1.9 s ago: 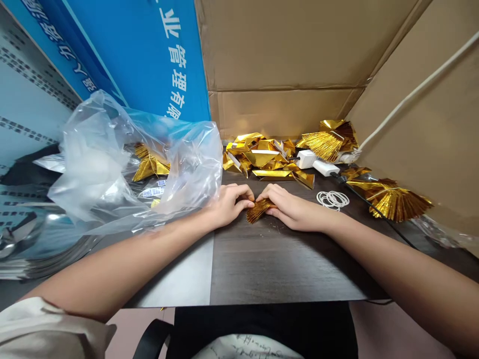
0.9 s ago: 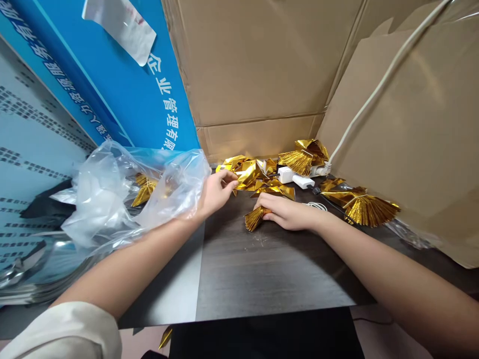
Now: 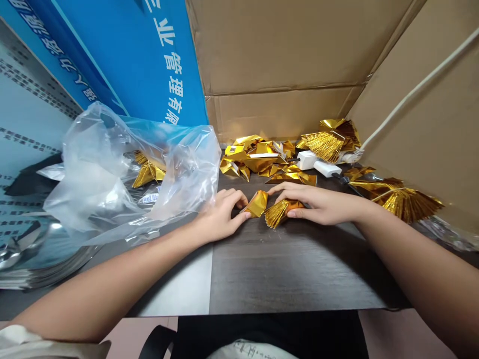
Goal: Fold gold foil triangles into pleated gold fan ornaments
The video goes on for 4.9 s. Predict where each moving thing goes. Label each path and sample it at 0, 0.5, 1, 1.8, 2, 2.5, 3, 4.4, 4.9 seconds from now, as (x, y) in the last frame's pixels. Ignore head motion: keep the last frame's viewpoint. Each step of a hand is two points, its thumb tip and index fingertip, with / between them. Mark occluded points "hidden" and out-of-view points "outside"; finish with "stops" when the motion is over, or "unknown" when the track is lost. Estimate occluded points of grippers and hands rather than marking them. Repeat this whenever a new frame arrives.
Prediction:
pleated gold foil fan stack: (280, 212) (276, 218) (276, 217) (271, 224) (269, 227) (264, 227) (254, 224) (257, 218) (256, 216)
folded gold foil triangle: (257, 204) (255, 206) (255, 209) (251, 214) (249, 215) (249, 214) (242, 191) (252, 202) (251, 205)
left hand: (248, 214)/(245, 208) (243, 207)/(244, 206) (245, 209)/(247, 211) (245, 206)/(240, 207) (239, 209)/(231, 208) (247, 202)/(249, 201) (243, 186)/(239, 190) (247, 206)/(252, 201) (245, 207)/(249, 203)
right hand: (285, 214)/(276, 211) (282, 220)/(264, 207) (281, 218)/(273, 216) (277, 223)/(261, 213) (275, 227)/(261, 218) (271, 229)/(262, 224) (262, 224)/(253, 220) (264, 218)/(256, 215) (265, 217)/(251, 205)

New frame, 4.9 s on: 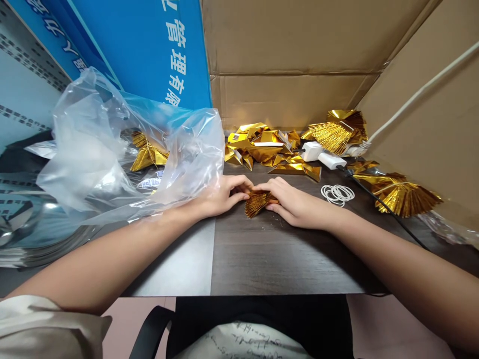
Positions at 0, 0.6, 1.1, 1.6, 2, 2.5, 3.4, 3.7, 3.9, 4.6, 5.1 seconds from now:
pleated gold foil fan stack: (258, 204) (257, 202) (257, 204) (260, 197) (260, 195) (259, 191) (260, 195) (261, 207) (267, 212) (281, 220) (275, 219)
folded gold foil triangle: hidden hidden hidden hidden hidden (278, 161) (278, 161) (278, 161) (281, 163) (269, 197) (263, 199)
left hand: (247, 195)/(252, 191) (248, 192)/(251, 192) (253, 194)/(253, 196) (261, 204)/(253, 196) (252, 198)/(248, 197) (254, 199)/(251, 181) (255, 199)/(249, 197) (263, 177)/(266, 178) (276, 174)/(274, 165) (255, 200)/(253, 203) (253, 200)/(248, 198)
right hand: (267, 205)/(253, 194) (265, 205)/(250, 187) (264, 204)/(249, 189) (263, 201)/(248, 180) (259, 201)/(256, 186) (258, 200)/(254, 183) (259, 198)/(259, 197) (271, 205)/(269, 202) (280, 210)/(277, 208) (298, 222)/(291, 221) (290, 223)/(280, 217)

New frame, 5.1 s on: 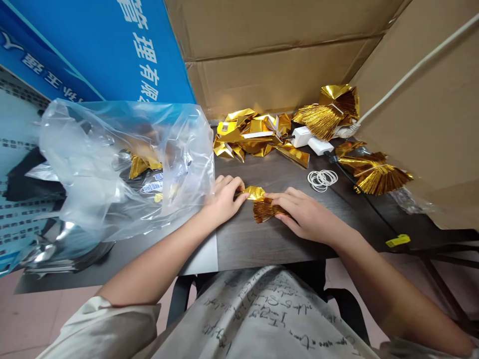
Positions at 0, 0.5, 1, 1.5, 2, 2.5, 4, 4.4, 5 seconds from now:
pleated gold foil fan stack: (265, 210) (263, 215) (259, 212) (257, 211) (256, 209) (259, 210) (265, 223) (265, 224) (264, 219)
folded gold foil triangle: (295, 155) (295, 155) (295, 155) (295, 155) (295, 155) (295, 155) (257, 197) (258, 199) (255, 194)
left hand: (245, 193)/(241, 192) (245, 194)/(240, 190) (247, 195)/(246, 191) (253, 199)/(256, 201) (250, 199)/(255, 200) (251, 193)/(257, 196) (250, 197)/(249, 200) (251, 196)/(251, 194) (245, 193)/(241, 189)
right hand: (277, 213)/(269, 208) (276, 219)/(271, 213) (273, 216)/(269, 211) (269, 213)/(261, 208) (268, 211)/(257, 193) (272, 210)/(263, 207) (280, 220)/(267, 220) stops

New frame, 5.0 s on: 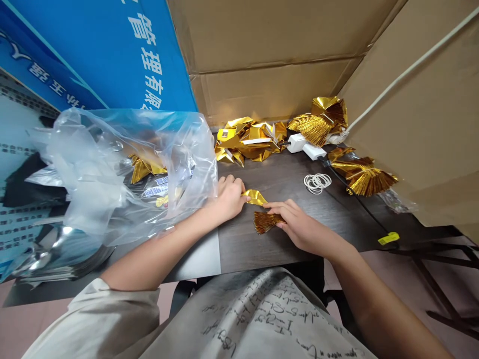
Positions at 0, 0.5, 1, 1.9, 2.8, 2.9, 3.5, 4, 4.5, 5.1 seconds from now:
pleated gold foil fan stack: (265, 221) (258, 210) (258, 207) (265, 203) stops
folded gold foil triangle: hidden hidden hidden hidden hidden hidden (257, 141) (260, 141) (242, 141) (250, 184)
left hand: (246, 197)/(241, 193) (257, 198)/(258, 200) (252, 196)/(256, 198) (265, 209)/(256, 201) (260, 209)/(260, 196) (261, 208)/(257, 200) (259, 178)/(258, 171) (246, 149)/(249, 146) (237, 145)/(240, 145) (250, 170)/(246, 171)
right hand: (278, 222)/(266, 218) (271, 211)/(262, 206) (269, 210)/(259, 198) (267, 209)/(260, 186) (268, 211)/(270, 184) (267, 210)/(266, 186) (272, 202)/(264, 193) (275, 200)/(268, 196) (274, 201)/(267, 197) (277, 202)/(269, 196)

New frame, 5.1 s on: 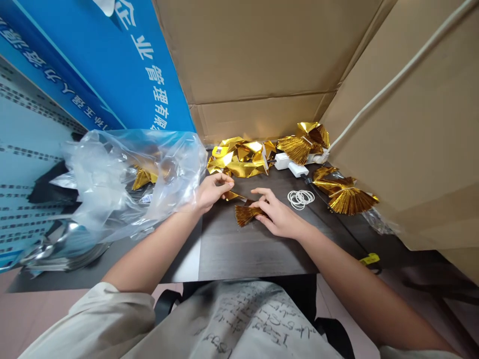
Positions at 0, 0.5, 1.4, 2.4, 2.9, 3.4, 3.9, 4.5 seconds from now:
folded gold foil triangle: (232, 195) (244, 196) (243, 192) (243, 192) (243, 193) (241, 192) (246, 198) hidden
left hand: (235, 183)/(232, 184) (237, 191)/(238, 194) (236, 193)/(235, 197) (236, 195)/(237, 196) (236, 194)/(233, 192) (235, 194)/(230, 192) (243, 198)/(245, 199) (241, 197)/(243, 201)
right hand: (259, 215)/(252, 209) (256, 212)/(250, 206) (259, 214)/(252, 207) (257, 212)/(251, 204) (257, 212)/(250, 204) (257, 213)/(250, 204) (256, 211)/(251, 205) (255, 210)/(246, 194)

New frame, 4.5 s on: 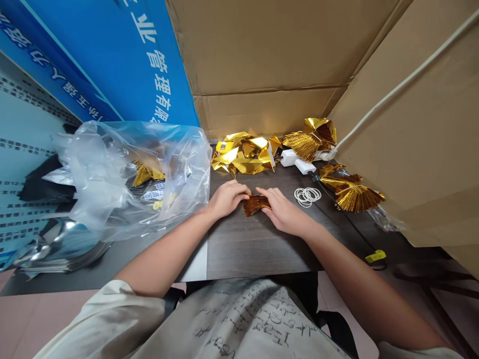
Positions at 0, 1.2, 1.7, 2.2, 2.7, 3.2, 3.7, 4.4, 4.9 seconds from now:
pleated gold foil fan stack: (254, 205) (258, 203) (258, 206) (260, 217) (260, 216) (259, 215) (259, 215) (254, 213) (254, 213)
folded gold foil triangle: (241, 167) (240, 170) (238, 178) (249, 201) (248, 203) (248, 203) (248, 205) (255, 201) hidden
folded gold foil triangle: (256, 168) (256, 168) (255, 180) (261, 181) stops
left hand: (248, 194)/(250, 198) (236, 180)/(235, 182) (231, 175)/(227, 175) (242, 193)/(243, 192) (243, 199)/(245, 201) (244, 209)/(244, 201) (239, 198)/(234, 198) (255, 196)/(256, 191) (247, 186)/(251, 189)
right hand: (263, 208)/(253, 191) (267, 206)/(258, 199) (267, 207)/(259, 201) (272, 217)/(260, 211) (271, 217)/(259, 208) (271, 216)/(258, 208) (271, 216)/(259, 209) (265, 215)/(255, 208) (267, 214)/(256, 208)

